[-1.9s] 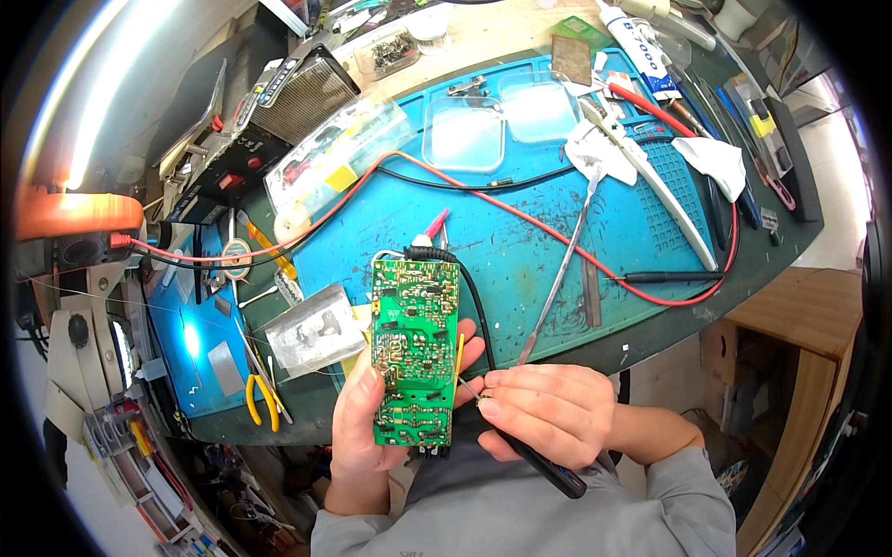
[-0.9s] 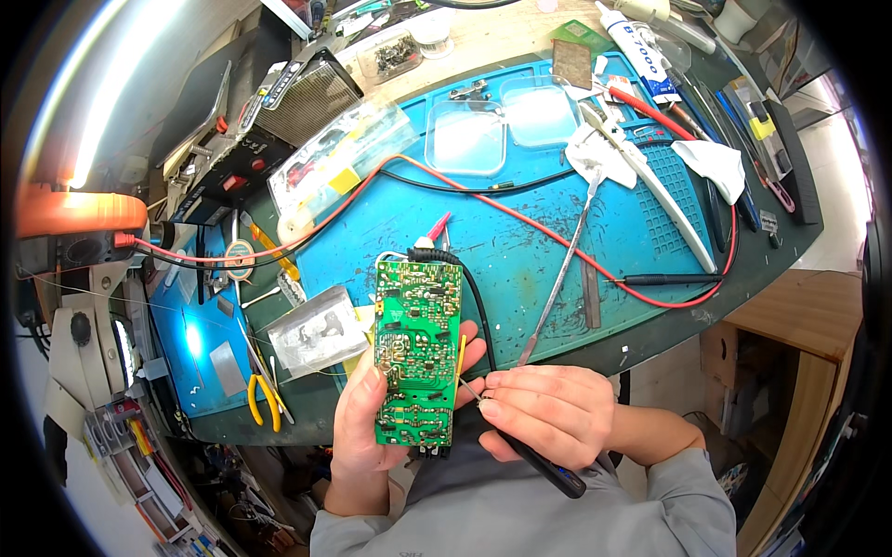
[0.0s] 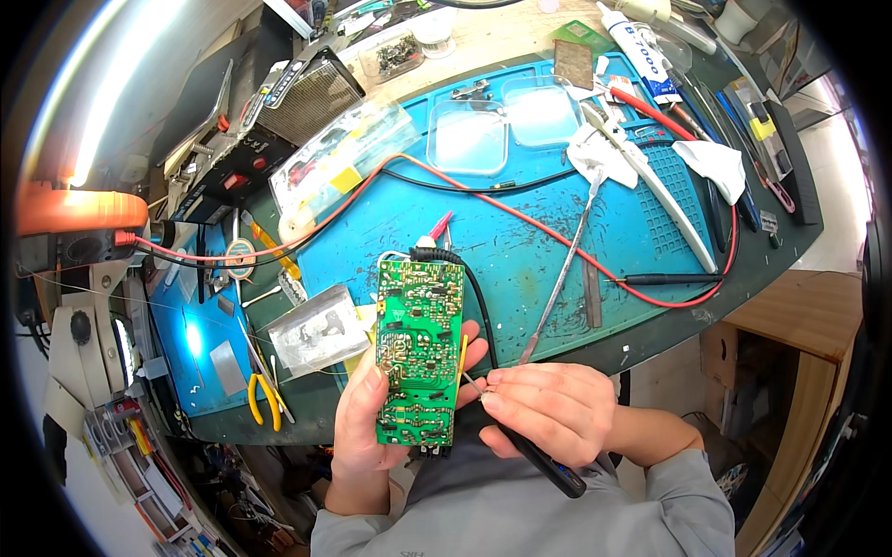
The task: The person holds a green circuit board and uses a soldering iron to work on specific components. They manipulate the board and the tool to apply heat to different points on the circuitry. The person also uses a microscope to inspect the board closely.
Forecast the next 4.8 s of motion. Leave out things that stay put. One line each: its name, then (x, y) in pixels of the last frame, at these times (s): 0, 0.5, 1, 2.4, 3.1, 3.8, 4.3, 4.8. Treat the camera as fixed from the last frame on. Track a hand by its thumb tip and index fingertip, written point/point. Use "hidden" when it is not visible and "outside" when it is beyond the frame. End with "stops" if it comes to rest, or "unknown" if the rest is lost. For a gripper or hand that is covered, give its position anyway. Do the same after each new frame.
black pen-style soldering iron: (531, 450) hidden hidden (564, 459) (686, 351) (621, 410) (706, 329) (655, 412)
white toothbrush: (658, 185) (658, 185) (658, 185) (658, 185) (624, 267) (549, 379) (676, 223) (668, 192)

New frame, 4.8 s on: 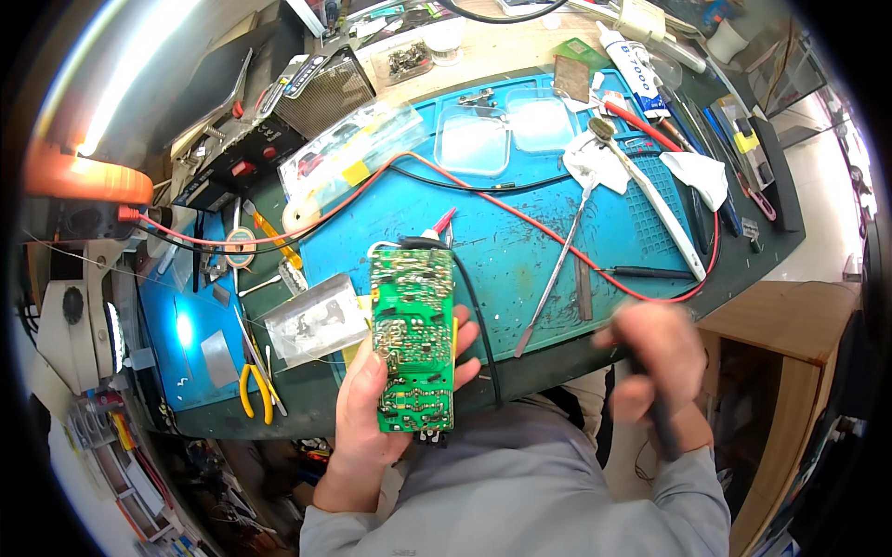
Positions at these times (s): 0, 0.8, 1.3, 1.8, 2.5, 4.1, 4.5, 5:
black pen-style soldering iron: (647, 391) (521, 442) (517, 440) (515, 440) (513, 440) hidden (511, 440) (513, 439)
right hand: (605, 408)/(611, 313) (470, 420)/(479, 384) (467, 420)/(475, 382) unknown

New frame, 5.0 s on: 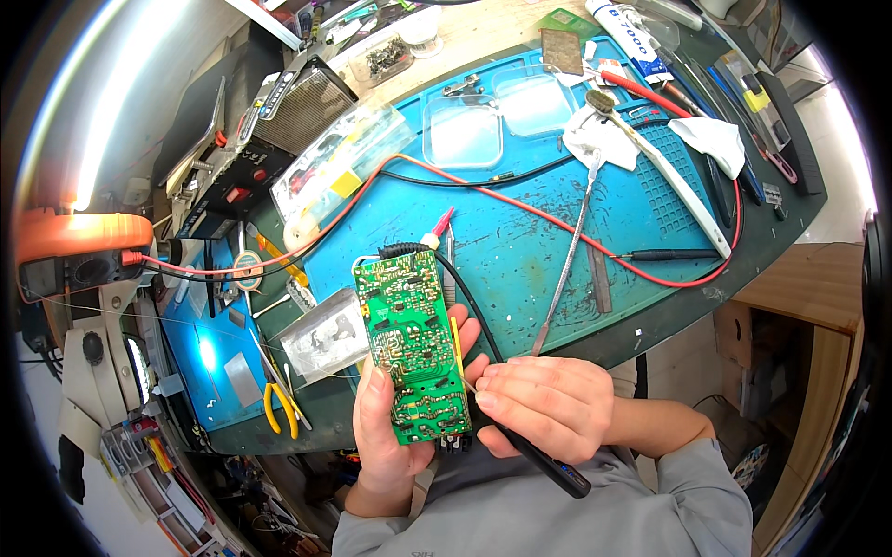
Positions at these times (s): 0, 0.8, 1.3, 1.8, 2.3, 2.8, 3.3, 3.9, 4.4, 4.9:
green circuit board with black cable: (413, 347) (412, 347) (413, 347) (414, 347) (414, 347) (430, 361) (434, 363) hidden hidden hidden
black pen-style soldering iron: (531, 448) (532, 448) (531, 446) (532, 447) (532, 447) (552, 433) stops
right hand: (481, 432)/(487, 390) (482, 427)/(488, 387) (484, 423)/(490, 384) (484, 426)/(490, 387) (482, 427)/(490, 388) (500, 416)/(506, 377) (509, 417)/(511, 379) (511, 414)/(513, 379) unknown

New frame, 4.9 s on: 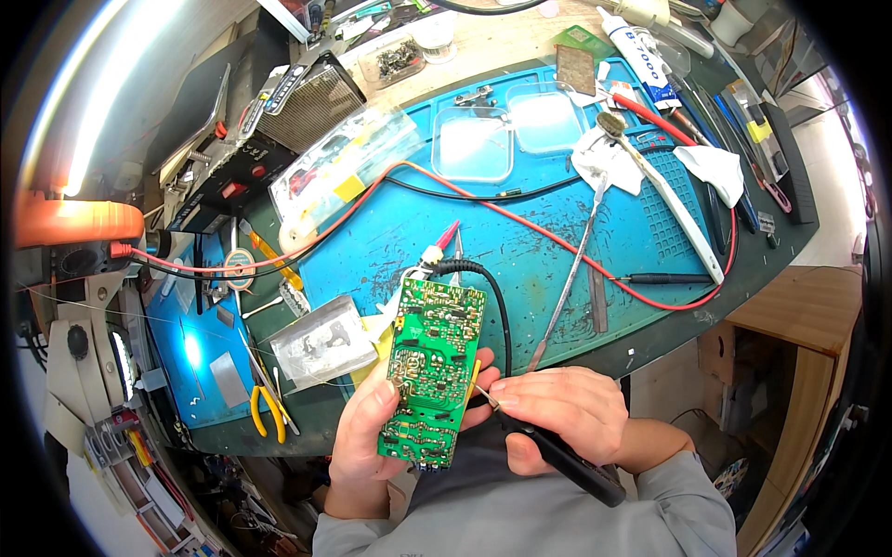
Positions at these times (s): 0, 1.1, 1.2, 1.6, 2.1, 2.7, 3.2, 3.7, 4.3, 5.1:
green circuit board with black cable: hidden (431, 371) (430, 371) (434, 367) (438, 362) (443, 363) (443, 364) (444, 366) (467, 373) (460, 404)
black pen-style soldering iron: (552, 447) (608, 439) (681, 410) (717, 261) (649, 411) (692, 336) (695, 285) (692, 287) (692, 278) (693, 278)
white toothbrush: (670, 195) (670, 195) (670, 195) (685, 175) (586, 353) (655, 247) (666, 194) (666, 199) stops
right hand: (506, 429)/(510, 393) (553, 450)/(562, 391) (617, 378)/(646, 321) (708, 223)/(710, 194) (600, 380)/(596, 363) (671, 279)/(682, 257) (684, 241)/(694, 212) stops

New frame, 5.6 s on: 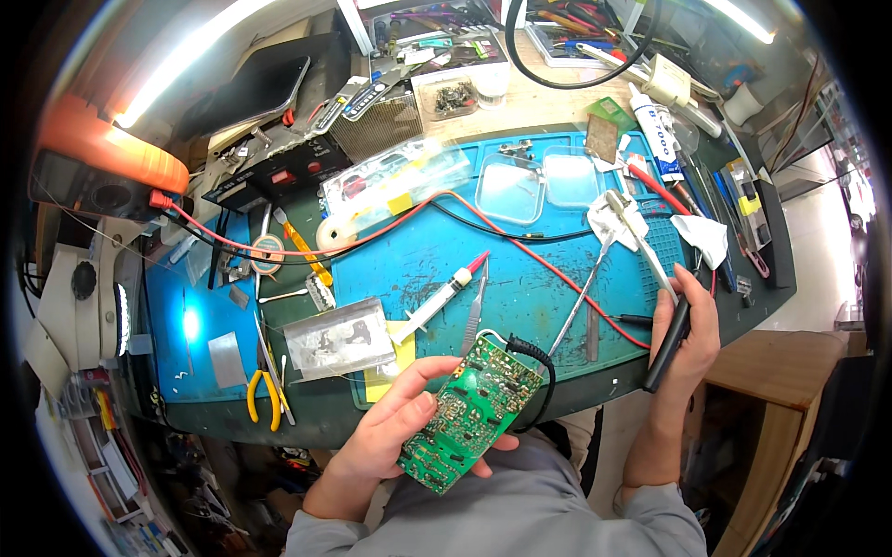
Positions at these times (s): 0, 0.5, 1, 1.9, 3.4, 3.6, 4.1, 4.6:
left hand: (426, 397)/(467, 361) (421, 392)/(466, 359) (435, 413)/(466, 357) (430, 412)/(468, 362) (424, 399)/(466, 353) unknown

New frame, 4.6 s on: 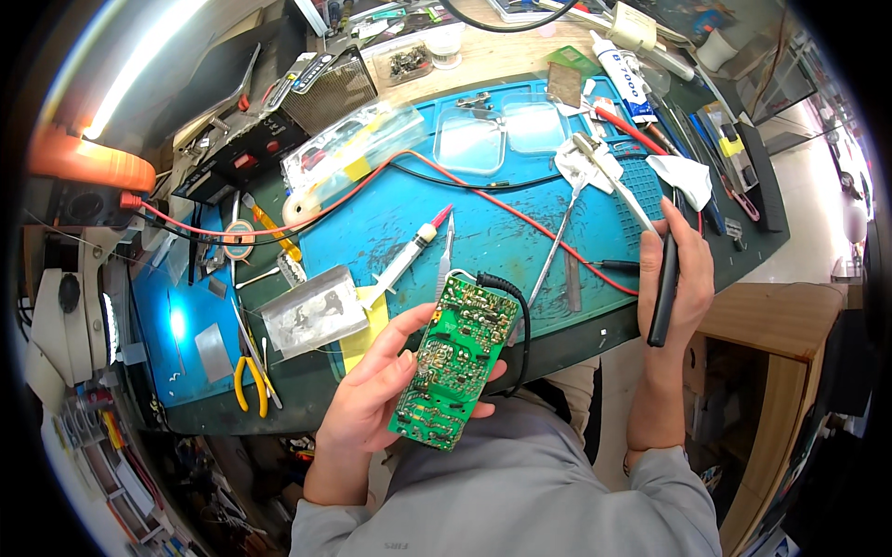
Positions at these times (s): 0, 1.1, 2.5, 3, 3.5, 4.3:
black pen-style soldering iron: (668, 276) (670, 274) (532, 435) (527, 438) (522, 437) (519, 439)
left hand: (410, 355)/(444, 300) (414, 355)/(446, 298) (403, 333)/(456, 311) stops
right hand: (649, 233)/(668, 203) (652, 231)/(669, 203) (478, 424)/(480, 400) (475, 425)/(477, 402) (474, 416)/(471, 401) (474, 417)/(471, 401)

